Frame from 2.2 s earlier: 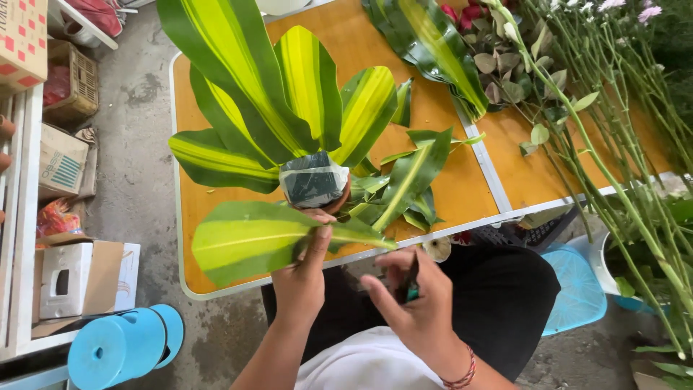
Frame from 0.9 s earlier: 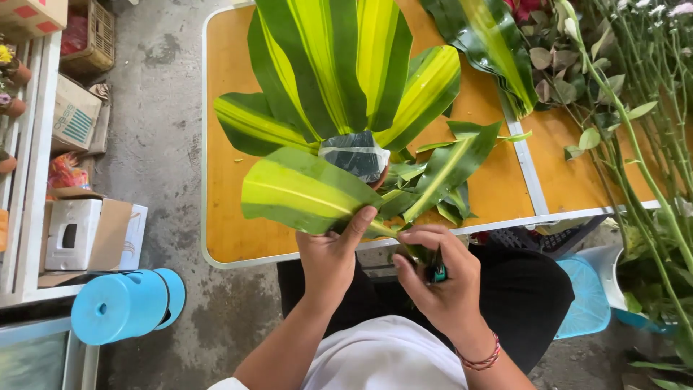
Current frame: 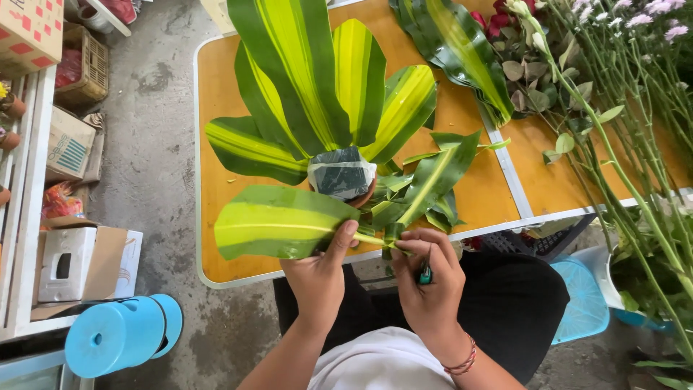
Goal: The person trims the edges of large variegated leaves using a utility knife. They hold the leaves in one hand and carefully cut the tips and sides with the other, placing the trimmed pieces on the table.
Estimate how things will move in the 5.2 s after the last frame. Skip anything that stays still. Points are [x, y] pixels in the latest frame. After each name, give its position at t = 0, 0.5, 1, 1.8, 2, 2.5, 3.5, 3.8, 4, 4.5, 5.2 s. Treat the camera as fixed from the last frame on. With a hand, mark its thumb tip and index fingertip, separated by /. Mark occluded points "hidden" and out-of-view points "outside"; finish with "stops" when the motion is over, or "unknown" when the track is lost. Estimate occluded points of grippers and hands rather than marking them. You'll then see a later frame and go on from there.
green utility knife: [426, 273] [443, 252] [417, 296] [401, 297] [399, 296] [404, 297] [399, 261] [376, 266] [380, 264] [399, 297] [392, 309]
short variegated leaf with rounded tip: [287, 224] [308, 235] [305, 238] [321, 253] [323, 251] [332, 261] [349, 220] [294, 197] [299, 203] [281, 196] [332, 238]
left hand: [355, 228]/[349, 224] [366, 239]/[361, 226] [371, 230]/[363, 222] [378, 239]/[376, 237] [379, 239]/[374, 241] [376, 244]/[379, 242] [354, 252]/[353, 246] [322, 241]/[323, 232] [324, 243]/[323, 240] [328, 232]/[299, 271] [365, 246]/[361, 236]
right hand: [397, 250]/[398, 248] [412, 242]/[415, 239] [420, 261]/[396, 265] [395, 252]/[380, 267] [394, 250]/[377, 265] [397, 250]/[382, 262] [372, 253]/[381, 255] [349, 262]/[353, 265] [357, 261]/[361, 268] [404, 251]/[394, 246] [389, 262]/[370, 283]

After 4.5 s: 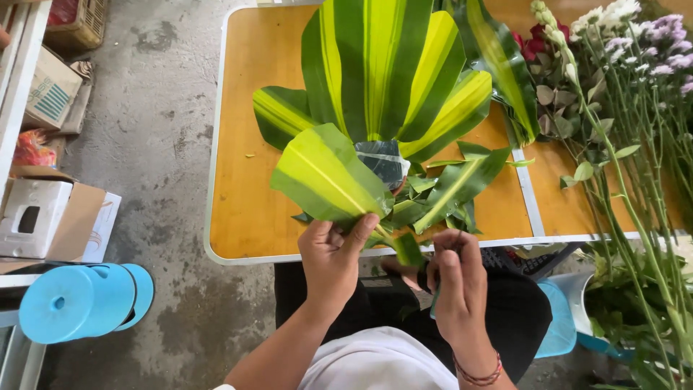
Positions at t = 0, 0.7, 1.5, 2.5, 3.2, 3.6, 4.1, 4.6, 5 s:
green utility knife: [436, 297] [427, 308] [426, 303] [497, 200] [505, 176] [489, 177] [486, 178] [484, 177] [489, 190]
short variegated leaf with rounded tip: [330, 179] [380, 228] [318, 216] [198, 191] [220, 157] [251, 157] [257, 157] [255, 163] [265, 164]
left hand: [373, 223]/[336, 258] [412, 241]/[409, 231] [389, 230]/[385, 225] [223, 206]/[232, 179] [262, 177]/[252, 168] [293, 163]/[281, 161] [304, 164]/[293, 200] [303, 167]/[300, 193] [310, 175]/[303, 176]
right hand: [450, 252]/[433, 246] [432, 261]/[404, 279] [427, 257]/[409, 276] [478, 192]/[487, 198] [492, 182]/[498, 159] [477, 183]/[480, 158] [478, 181]/[479, 159] [475, 177]/[481, 161] [409, 193]/[415, 173]

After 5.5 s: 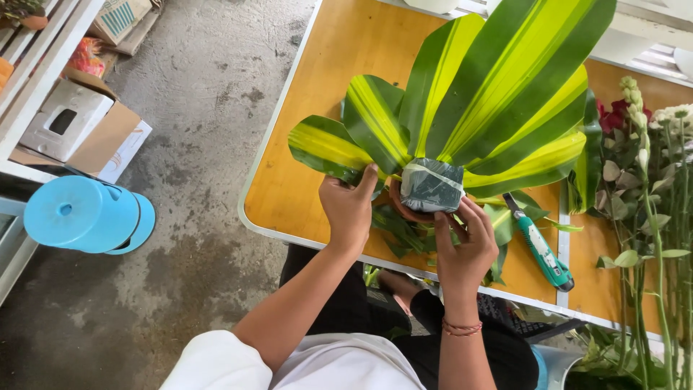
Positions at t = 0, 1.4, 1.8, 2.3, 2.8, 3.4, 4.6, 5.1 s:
short variegated leaf with rounded tip: [332, 149] [343, 158] [342, 165] [351, 164] [348, 161] stops
left hand: [377, 171]/[366, 171] [386, 188]/[383, 208] [393, 187]/[384, 191] [193, 127]/[193, 105] [378, 183]/[355, 156] [390, 180]/[386, 174] [401, 163]/[383, 155] [397, 169]/[383, 153]

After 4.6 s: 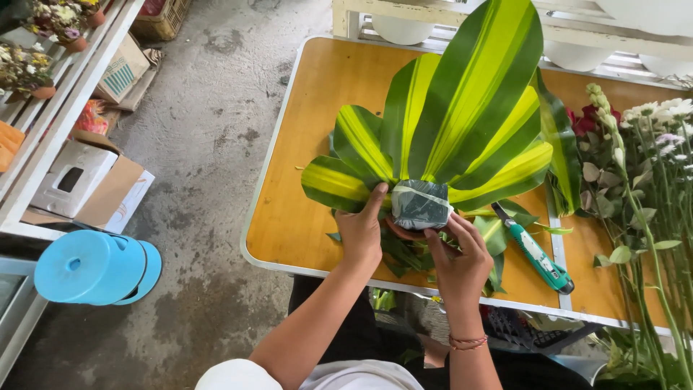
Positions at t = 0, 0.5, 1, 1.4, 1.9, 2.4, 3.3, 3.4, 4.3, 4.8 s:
long pointed variegated leaf: [558, 141] [558, 141] [558, 141] [558, 141] [566, 123] [603, 138] [382, 256] [378, 255] [372, 250] [368, 249]
left hand: [388, 186]/[371, 179] [385, 191]/[372, 177] [259, 168]/[268, 151] [262, 212]/[284, 199] [314, 230]/[332, 226] [320, 231]/[333, 227] [348, 250]/[351, 248] [345, 247]/[331, 281] [335, 231]/[334, 229] [333, 230]/[327, 219]
right hand: [430, 233]/[447, 217] [429, 234]/[444, 214] [431, 235]/[450, 217] [440, 236]/[452, 219] [567, 181]/[587, 193] [612, 181]/[611, 178] [486, 269]/[492, 262] [484, 263]/[493, 256] [472, 265]/[482, 257] [470, 267]/[478, 259]

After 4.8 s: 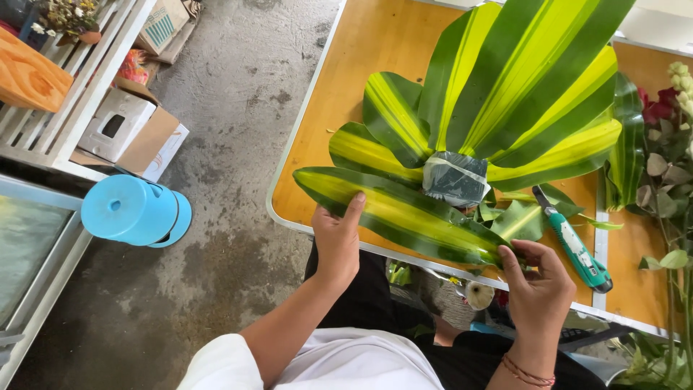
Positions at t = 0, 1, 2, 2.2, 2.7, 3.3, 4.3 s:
green utility knife: [573, 242] [573, 242] [573, 242] [573, 242] [568, 233] [654, 317] [570, 315]
long pointed variegated leaf: [401, 216] [396, 218] [377, 203] [385, 205] [627, 290] outside outside
left hand: [363, 196]/[356, 184] [357, 197]/[360, 189] [343, 183]/[326, 171] [344, 190]/[334, 177] [497, 289]/[511, 274] [560, 322]/[569, 312] [557, 306]/[576, 299]
right hand: [502, 250]/[512, 243] [495, 261]/[502, 253] [478, 239]/[487, 230] [480, 251]/[484, 241] [567, 238]/[572, 221] [672, 326]/[665, 288] [591, 322]/[586, 311]

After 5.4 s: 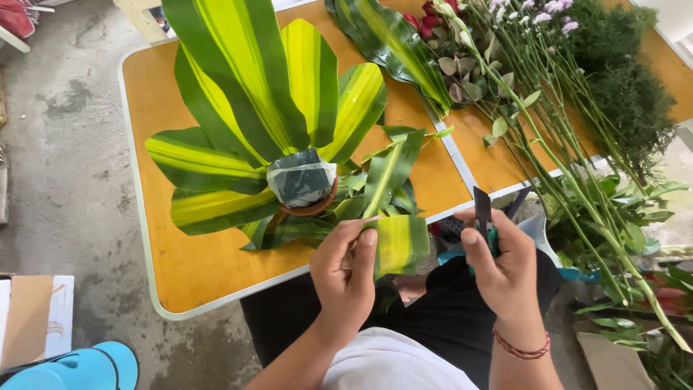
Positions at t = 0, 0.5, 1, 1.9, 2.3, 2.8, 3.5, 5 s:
green utility knife: [486, 225] [453, 236] [414, 252] [421, 248] [424, 242] [442, 275] [439, 253] [420, 254]
long pointed variegated leaf: [398, 244] [404, 249] [400, 258] [392, 254] [384, 249] [391, 252] [392, 268] [401, 250]
left hand: [370, 235]/[381, 226] [398, 236]/[397, 230] [400, 245]/[400, 239] [394, 253]/[394, 244] [366, 248]/[367, 246] [393, 263]/[394, 235] [397, 239]/[396, 231] [391, 259]/[391, 254]
right hand: [469, 233]/[456, 221] [455, 242]/[437, 227] [413, 263]/[425, 246] [433, 262]/[423, 248] [440, 249]/[420, 255] [405, 257]/[399, 242] [432, 259]/[433, 235] [428, 265]/[417, 248]

